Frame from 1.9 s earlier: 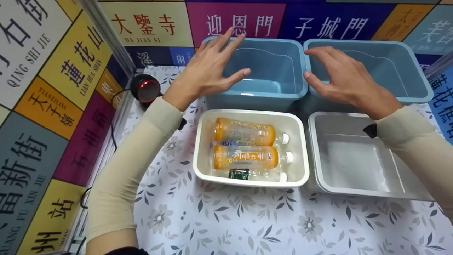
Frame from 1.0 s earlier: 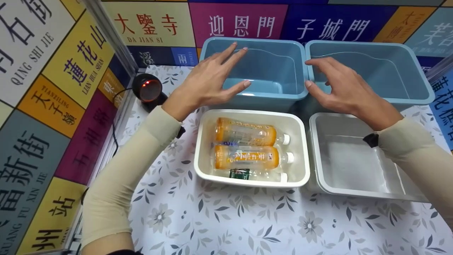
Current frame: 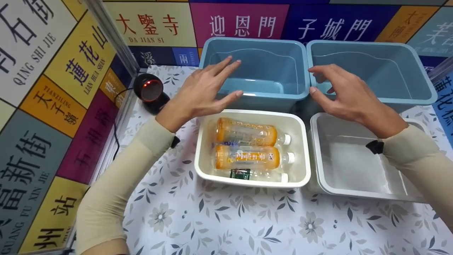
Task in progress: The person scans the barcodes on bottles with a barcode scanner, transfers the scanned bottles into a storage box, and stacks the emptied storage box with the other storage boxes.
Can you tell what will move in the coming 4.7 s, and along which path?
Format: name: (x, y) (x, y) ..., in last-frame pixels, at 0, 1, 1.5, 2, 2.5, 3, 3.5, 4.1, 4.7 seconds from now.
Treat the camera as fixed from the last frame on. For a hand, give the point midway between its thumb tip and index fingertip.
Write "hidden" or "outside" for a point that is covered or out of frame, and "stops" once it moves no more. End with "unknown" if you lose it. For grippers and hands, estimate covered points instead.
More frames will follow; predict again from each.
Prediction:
left hand: (245, 76) (243, 87) (242, 92) (239, 94) (238, 96) (238, 99) (241, 102) (245, 111) (251, 126)
right hand: (314, 78) (311, 89) (310, 97) (308, 102) (306, 108) (300, 114) (295, 118) (298, 119) (299, 119)

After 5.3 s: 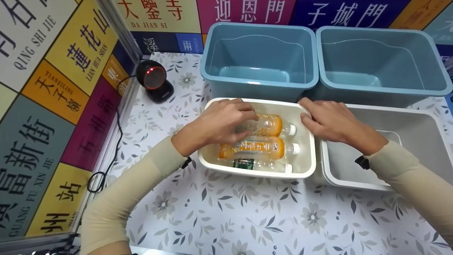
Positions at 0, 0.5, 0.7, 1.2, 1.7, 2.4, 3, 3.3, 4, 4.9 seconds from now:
clear bottle with orange label and white cap: (256, 125) (256, 125) (256, 124) (257, 124) (257, 123) (257, 115) (256, 102) (248, 97) (213, 82) (187, 82)
left hand: (256, 124) (259, 122) (258, 121) (260, 116) (253, 115) (254, 104) (251, 96) (244, 95) (207, 85) (183, 80)

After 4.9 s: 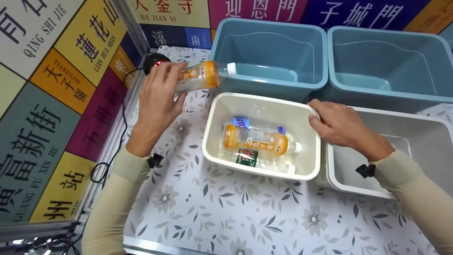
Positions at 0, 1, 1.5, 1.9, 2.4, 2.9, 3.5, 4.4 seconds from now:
clear bottle with orange label and white cap: (194, 77) (164, 71) (169, 69) (168, 69) (172, 64) (176, 59) (188, 49) (215, 38)
left hand: (190, 75) (165, 73) (169, 68) (170, 69) (174, 67) (177, 62) (189, 51) (215, 36)

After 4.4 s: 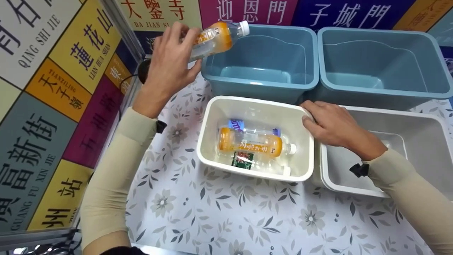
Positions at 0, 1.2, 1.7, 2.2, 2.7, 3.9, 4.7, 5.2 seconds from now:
clear bottle with orange label and white cap: (205, 43) (246, 33) (256, 41) (262, 49) (264, 52) (257, 79) stops
left hand: (205, 41) (246, 33) (255, 39) (260, 48) (262, 50) (262, 48) (261, 57) (265, 77)

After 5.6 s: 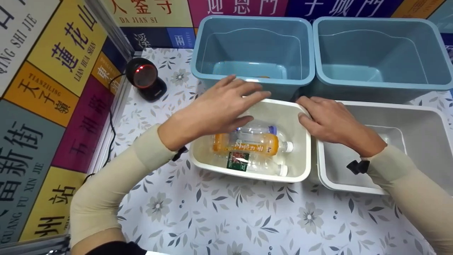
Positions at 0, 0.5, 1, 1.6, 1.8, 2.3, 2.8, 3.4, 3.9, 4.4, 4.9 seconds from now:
clear bottle with orange label and white cap: (250, 143) (250, 143) (250, 143) (250, 142) (250, 142) (250, 136) (248, 129) (236, 117) (226, 110) (210, 101) (188, 84)
left hand: (265, 105) (264, 132) (262, 139) (261, 139) (260, 137) (260, 135) (258, 130) (246, 121) (235, 114) (219, 103) (192, 84)

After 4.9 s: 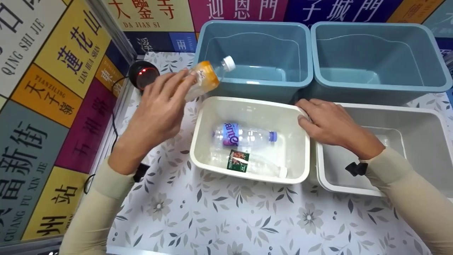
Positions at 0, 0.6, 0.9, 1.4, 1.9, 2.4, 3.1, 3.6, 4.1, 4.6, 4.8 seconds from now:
clear bottle with orange label and white cap: (190, 86) (170, 77) (161, 77) (155, 81) (155, 81) (152, 78) (146, 77) (146, 80) (148, 79) stops
left hand: (193, 86) (173, 75) (167, 74) (162, 78) (162, 80) (161, 78) (158, 79) stops

